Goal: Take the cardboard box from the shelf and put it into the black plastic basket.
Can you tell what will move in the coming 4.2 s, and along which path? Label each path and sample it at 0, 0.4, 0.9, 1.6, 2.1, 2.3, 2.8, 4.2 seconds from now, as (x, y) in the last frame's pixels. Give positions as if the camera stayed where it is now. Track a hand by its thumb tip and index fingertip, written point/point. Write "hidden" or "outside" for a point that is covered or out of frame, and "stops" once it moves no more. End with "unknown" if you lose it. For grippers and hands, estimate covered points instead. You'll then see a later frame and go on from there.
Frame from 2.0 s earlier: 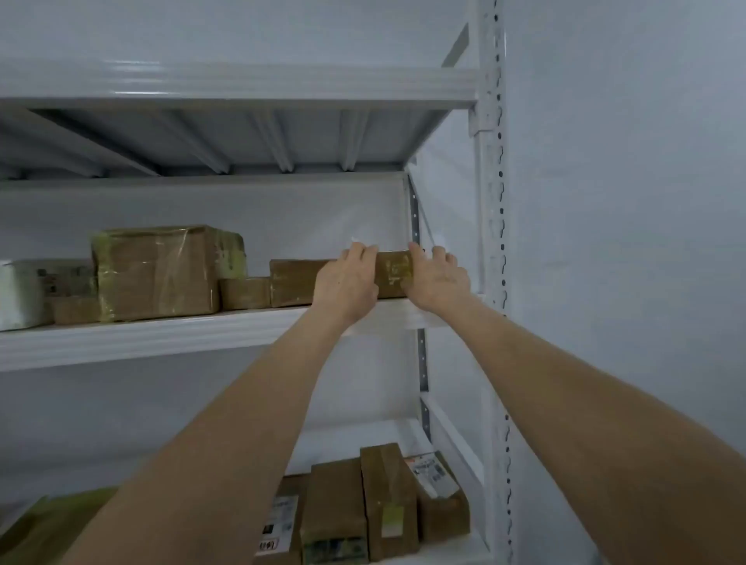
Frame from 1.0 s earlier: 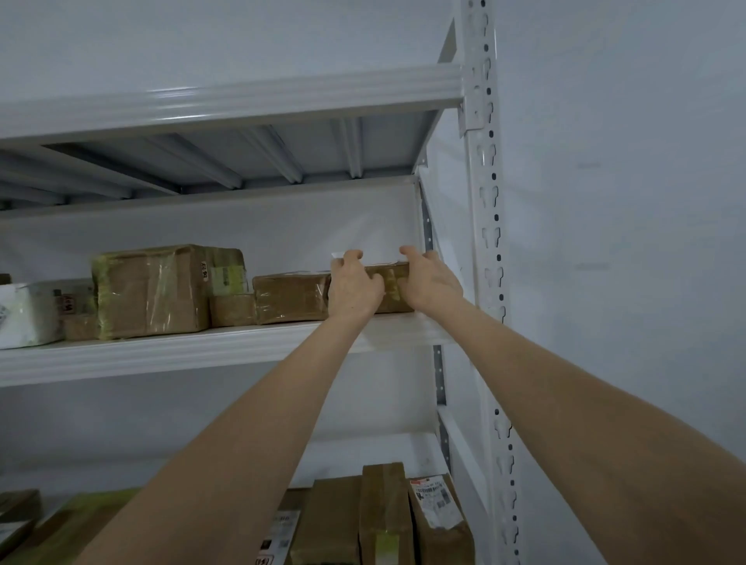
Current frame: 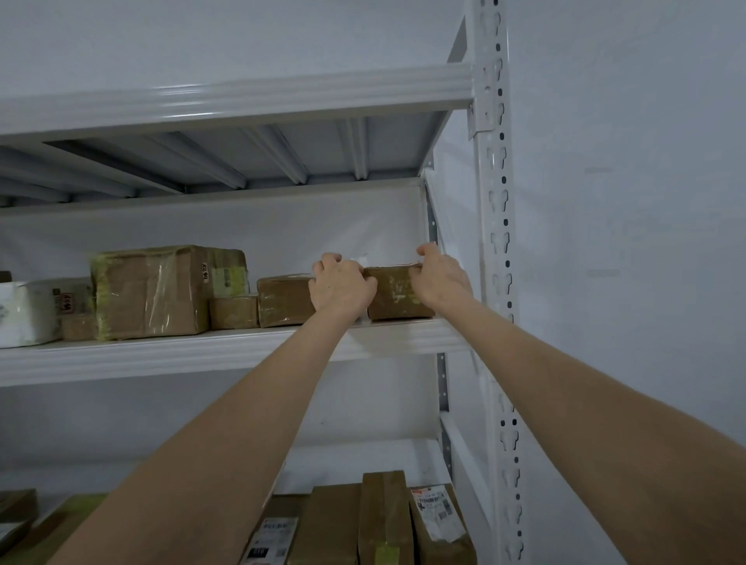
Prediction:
medium brown cardboard box: (396, 292) (404, 293) (408, 289) (405, 247) (395, 282) (422, 292) (414, 294) (438, 290)
small white plastic mailer: (359, 264) (379, 307) stops
left hand: (366, 274)/(359, 270) (377, 274)/(363, 291) (386, 327)/(386, 292) (376, 254)/(383, 229) (370, 275)/(378, 254) (358, 308)/(355, 300) (344, 286)/(348, 282) (241, 256)/(236, 260)
right hand: (418, 265)/(421, 248) (439, 266)/(435, 279) (441, 319)/(445, 280) (427, 239)/(426, 217) (399, 285)/(394, 248) (433, 287)/(419, 258) (419, 287)/(408, 262) (308, 253)/(328, 247)

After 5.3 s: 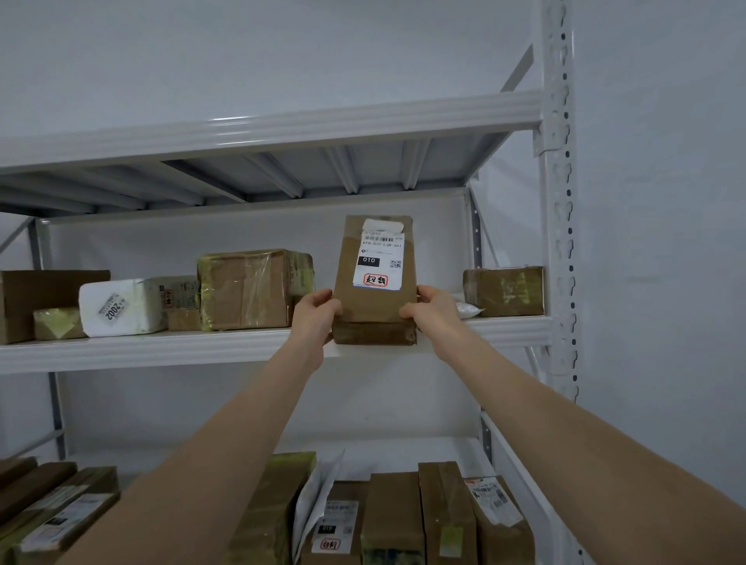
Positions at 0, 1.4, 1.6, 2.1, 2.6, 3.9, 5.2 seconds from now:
long flat cardboard box: (375, 280) (307, 392) (280, 457) outside outside outside outside
left hand: (339, 309)/(334, 290) (281, 420)/(275, 407) (251, 489)/(245, 476) outside outside outside outside
right hand: (403, 314)/(399, 291) (325, 425)/(339, 409) (300, 481)/(312, 470) outside outside outside outside

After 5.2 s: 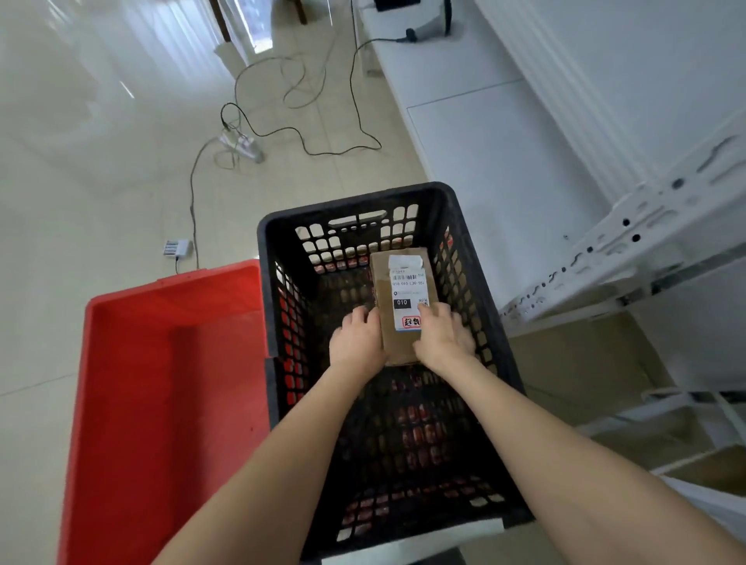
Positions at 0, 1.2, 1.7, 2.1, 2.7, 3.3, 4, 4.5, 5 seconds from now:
long flat cardboard box: (404, 305) (421, 377) (421, 377) (421, 377) hidden hidden hidden hidden hidden
left hand: (386, 347)/(374, 307) outside unknown

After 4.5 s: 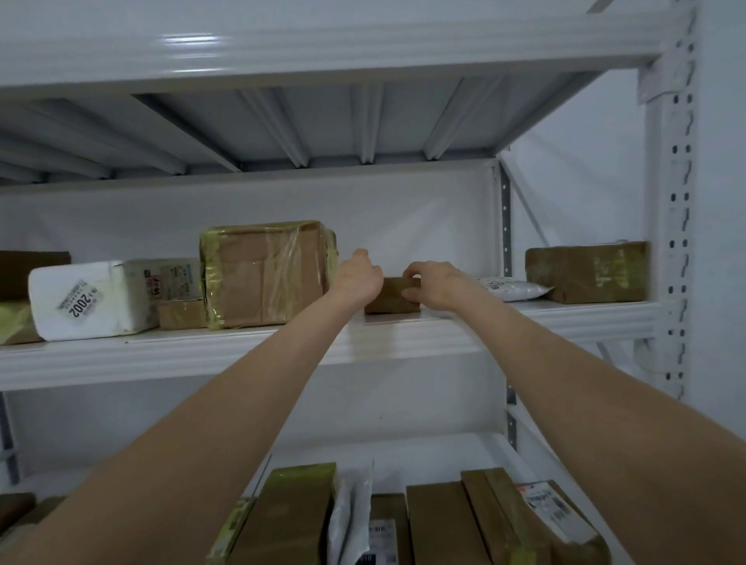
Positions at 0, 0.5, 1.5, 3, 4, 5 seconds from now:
small cardboard box: (392, 295) (424, 287) (429, 239) (424, 295) stops
large cardboard box with yellow tape: (267, 274) (267, 274) (267, 274) (266, 274) (219, 269) outside
left hand: (371, 264)/(363, 251) (398, 282)/(380, 265) (400, 277)/(408, 241) (221, 255)/(218, 250) (129, 359)/(126, 319) outside
right hand: (403, 290)/(404, 276) (438, 275)/(448, 257) (406, 291)/(437, 239) (274, 265)/(339, 244) (290, 325)/(308, 296) outside

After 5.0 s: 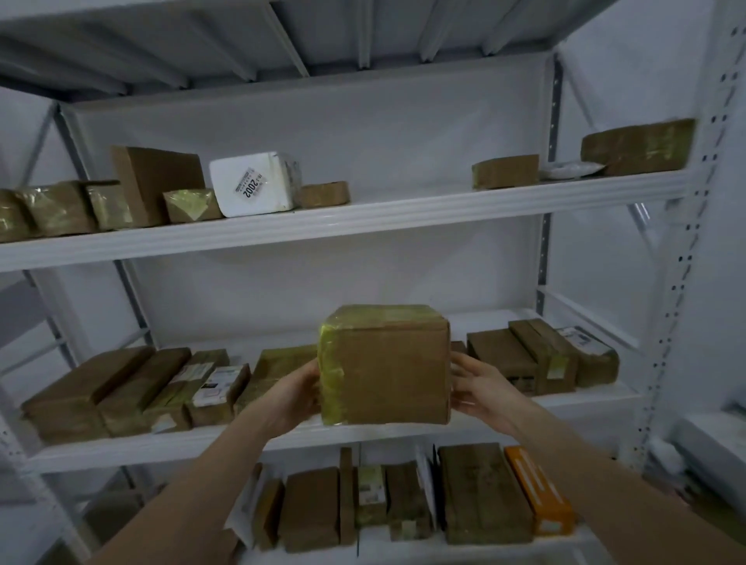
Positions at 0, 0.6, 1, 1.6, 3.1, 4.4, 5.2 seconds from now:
large cardboard box with yellow tape: (385, 365) (378, 395) (376, 385) (391, 414) (258, 492) outside outside
left hand: (336, 366)/(348, 369) (338, 389)/(346, 400) (332, 407)/(337, 409) (366, 416)/(359, 412) (209, 456)/(174, 447) outside outside
right hand: (443, 385)/(435, 356) (419, 384)/(417, 376) (406, 407)/(426, 362) (420, 423)/(429, 383) (301, 513)/(299, 449) outside outside

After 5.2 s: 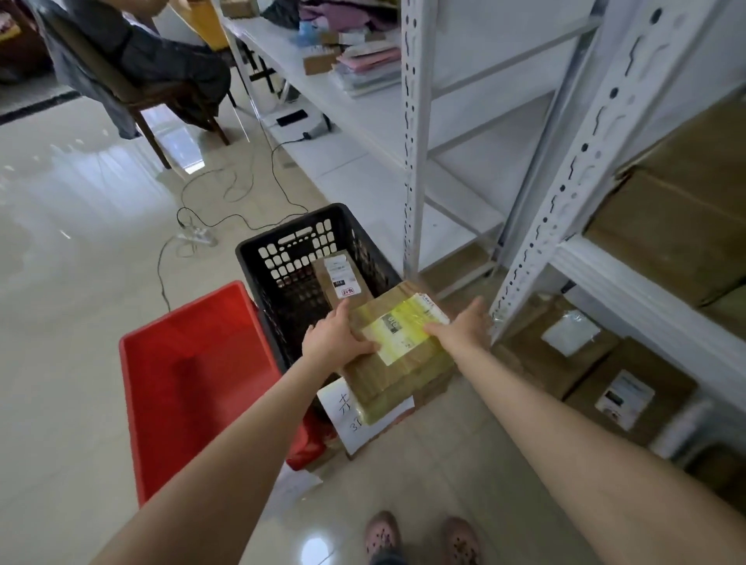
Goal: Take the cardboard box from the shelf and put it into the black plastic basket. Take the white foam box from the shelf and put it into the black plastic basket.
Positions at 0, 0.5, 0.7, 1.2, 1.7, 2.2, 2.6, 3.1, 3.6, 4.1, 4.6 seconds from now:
large cardboard box with yellow tape: (396, 347) (368, 329) (343, 302) (311, 267) (308, 274) (300, 283) (300, 287) (298, 286) (298, 286) hidden hidden
left hand: (382, 345)/(346, 297) (346, 314)/(342, 311) (313, 293)/(311, 283) (277, 274)/(270, 262) (284, 273)/(272, 263) (298, 292)/(274, 277) (307, 294)/(279, 281) (306, 288)/(302, 259) (388, 273)/(408, 242) outside unknown
right hand: (423, 326)/(480, 297) (383, 311)/(397, 294) (362, 286)/(374, 259) (321, 263)/(327, 242) (320, 275)/(324, 263) (314, 280)/(318, 266) (318, 286)/(323, 267) (334, 281)/(343, 257) (424, 284)/(450, 251) outside unknown

